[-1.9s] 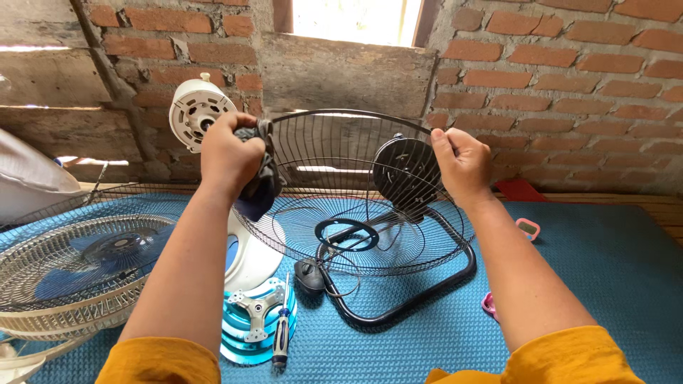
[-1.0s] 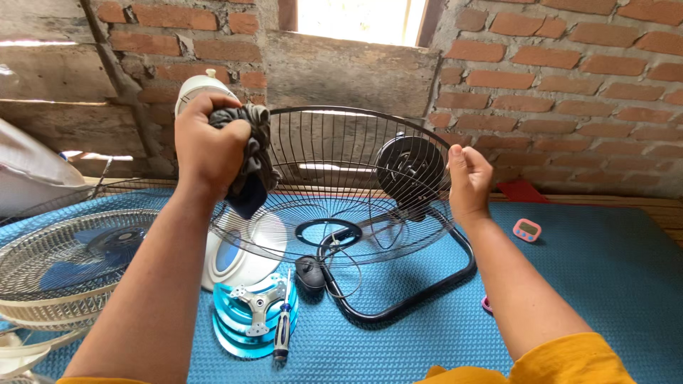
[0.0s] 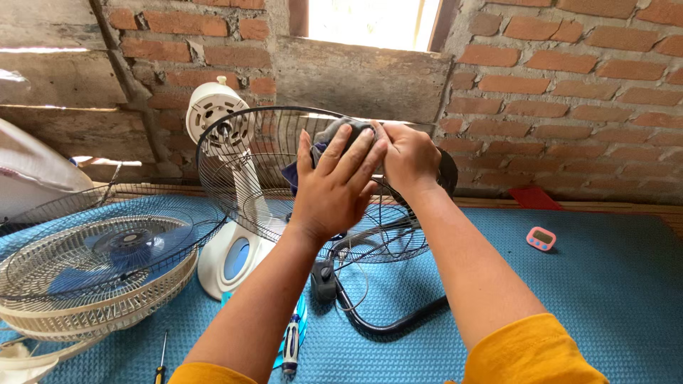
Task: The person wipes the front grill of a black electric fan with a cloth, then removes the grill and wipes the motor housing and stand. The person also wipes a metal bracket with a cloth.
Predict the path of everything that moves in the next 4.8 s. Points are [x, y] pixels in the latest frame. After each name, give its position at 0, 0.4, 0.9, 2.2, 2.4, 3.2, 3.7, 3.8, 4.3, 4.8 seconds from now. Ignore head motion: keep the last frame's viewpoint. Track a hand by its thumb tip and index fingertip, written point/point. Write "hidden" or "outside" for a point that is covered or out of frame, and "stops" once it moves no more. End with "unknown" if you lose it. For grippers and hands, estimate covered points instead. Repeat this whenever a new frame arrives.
black wire fan grille: [320, 187] [325, 188] [327, 187] [334, 205] [345, 207] [367, 175] [396, 170] [402, 176] [385, 228] [377, 219]
grey and navy cloth: [331, 149] [340, 146] [313, 142] [268, 211] [284, 219] [308, 193] [333, 185] [336, 187] [320, 246] [360, 224]
left hand: [371, 182]/[380, 144] [344, 167]/[355, 146] [321, 153]/[321, 131] [282, 224]/[286, 205] [293, 230]/[297, 211] [316, 214]/[322, 195] [344, 206]/[350, 187] [342, 211]/[350, 191] [326, 236]/[327, 217] [365, 224]/[357, 203]
right hand: [373, 120]/[377, 133] [377, 134]/[388, 158] [390, 136]/[401, 163] [459, 160]/[459, 190] [479, 169]/[479, 197] [525, 163]/[520, 195] [557, 167]/[549, 198] [558, 168]/[552, 199] [484, 196]/[482, 216] [432, 205]/[460, 218]

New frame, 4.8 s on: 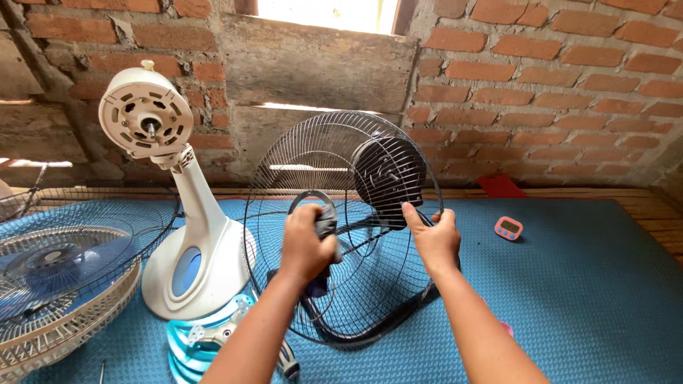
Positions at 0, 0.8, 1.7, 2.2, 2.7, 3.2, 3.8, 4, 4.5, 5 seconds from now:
grey and navy cloth: [323, 235] [345, 216] [316, 167] [276, 199] [307, 167] [320, 234] [312, 149] [332, 146] [274, 183] [281, 228]
left hand: [329, 234]/[319, 211] [355, 246]/[360, 219] [326, 205]/[326, 182] [282, 218]/[279, 197] [323, 194]/[329, 168] [318, 264]/[333, 256] [320, 185]/[329, 164] [336, 178]/[353, 154] [279, 213]/[274, 177] [296, 252]/[282, 224]
right hand: [404, 209]/[435, 221] [401, 205]/[449, 187] [357, 162]/[363, 142] stops

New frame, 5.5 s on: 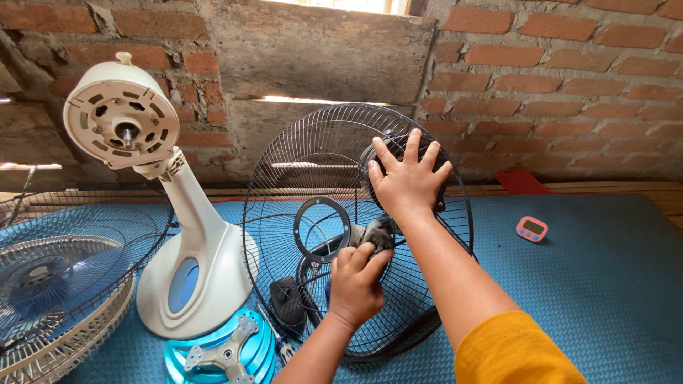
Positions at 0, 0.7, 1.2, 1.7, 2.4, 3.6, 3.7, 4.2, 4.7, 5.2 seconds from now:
black wire fan grille: [356, 229] [355, 236] [356, 242] [363, 249] [434, 202] [660, 348] [645, 349] [607, 363] [572, 357] [582, 364]
grey and navy cloth: [375, 238] [291, 262] [247, 282] [228, 313] [245, 317] stops
left hand: [371, 279]/[390, 252] [290, 283]/[297, 268] [253, 312]/[252, 282] [273, 316]/[262, 289] [294, 271]/[256, 242] [493, 307]/[440, 280] [496, 303]/[448, 282] [500, 329]/[469, 295] [516, 345]/[503, 306] [507, 346]/[497, 302]
right hand: [372, 164]/[378, 139] [369, 167]/[376, 142] [343, 223]/[338, 190] [326, 295]/[346, 270] [356, 259]/[392, 245] [585, 293]/[601, 311] [575, 293]/[592, 312] [554, 306]/[574, 328] [537, 312]/[555, 330] [530, 303]/[559, 286]

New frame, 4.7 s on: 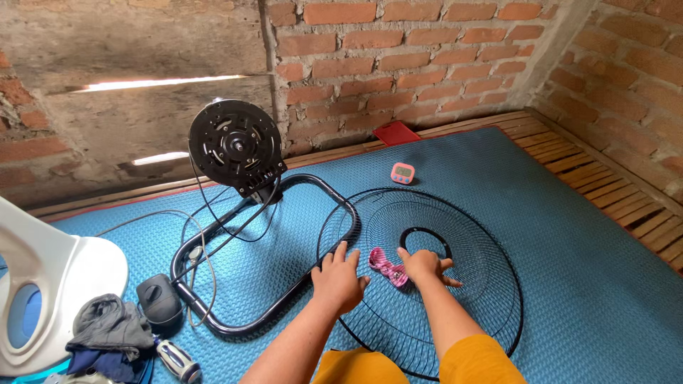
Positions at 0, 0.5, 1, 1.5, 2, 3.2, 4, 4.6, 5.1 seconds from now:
black wire fan grille: [422, 277] [421, 280] [399, 272] stops
grey and navy cloth: [109, 336] [109, 336] [109, 336] [109, 336] [109, 336] [85, 344] [155, 307] [170, 300] [188, 292]
three-armed metal bracket: [85, 380] [85, 380] [85, 380] [112, 374] [137, 368] [208, 314] [168, 279] [183, 268] [194, 265]
left hand: [366, 281]/[355, 250] [360, 284]/[348, 248] [249, 302]/[224, 264] outside/[31, 362] outside/[43, 376] [11, 359]/[24, 355] [133, 329]/[121, 322] [136, 327]/[132, 314] [155, 327]/[154, 312]
right hand: [398, 248]/[417, 259] [386, 241]/[409, 220] [274, 252]/[301, 220] [128, 343]/[145, 311] outside/[133, 367] [191, 334]/[200, 306] [144, 361]/[126, 324] [151, 345]/[142, 307] [161, 340]/[150, 314]

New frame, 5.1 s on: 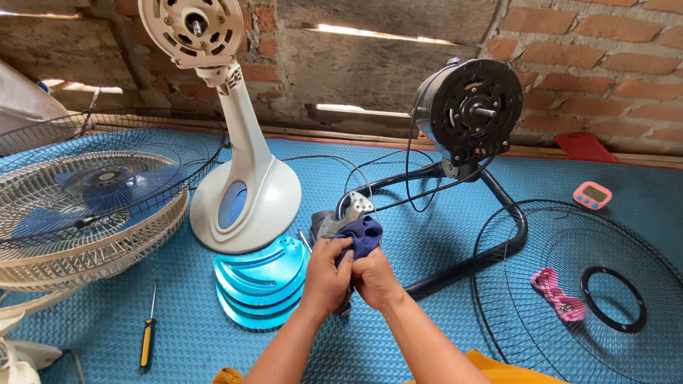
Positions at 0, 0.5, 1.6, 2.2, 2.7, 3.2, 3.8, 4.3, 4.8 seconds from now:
grey and navy cloth: [359, 236] [313, 226] [316, 224] [304, 221] [297, 227] [319, 231] [326, 234] [351, 245] [291, 228]
three-armed metal bracket: [352, 213] [353, 219] [341, 219] [334, 223] [325, 228] [349, 228] [349, 224] [359, 215] [326, 230]
left hand: [349, 255]/[349, 242] [297, 221]/[297, 217] [319, 231]/[309, 210] [305, 230]/[294, 212] [296, 239]/[289, 218] [317, 243]/[313, 219] [317, 248]/[318, 221] [345, 259]/[346, 234] [291, 236]/[283, 218]
right hand: [346, 269]/[341, 243] [351, 259]/[352, 213] [338, 231]/[329, 224] [339, 231]/[331, 217] [332, 237]/[324, 222] [352, 230]/[343, 215] [346, 234]/[338, 219] [365, 224]/[358, 211] [335, 238]/[323, 227]

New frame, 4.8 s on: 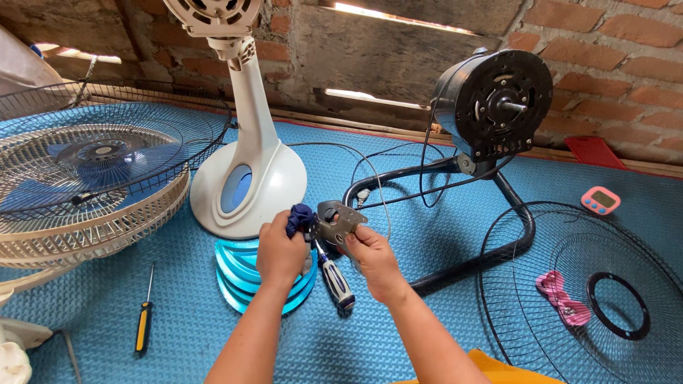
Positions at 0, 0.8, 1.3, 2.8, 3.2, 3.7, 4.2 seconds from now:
grey and navy cloth: [301, 222] [323, 234] [308, 223] [341, 223] [307, 216] [316, 216] [318, 255]
three-armed metal bracket: [337, 226] [341, 206] [378, 213] [368, 209] [344, 217] [344, 218] [333, 231]
left hand: [300, 230]/[292, 211] [325, 222]/[320, 217] [322, 229]/[302, 207] [346, 249]/[354, 229] [308, 233]/[316, 213] [320, 237]/[327, 217] [336, 255]/[327, 243]
right hand: [346, 236]/[335, 223] [369, 224]/[362, 227] [375, 227]/[371, 226] [362, 231]/[360, 231] [348, 239]/[344, 238] [349, 241]/[348, 241] [354, 241]/[357, 238]

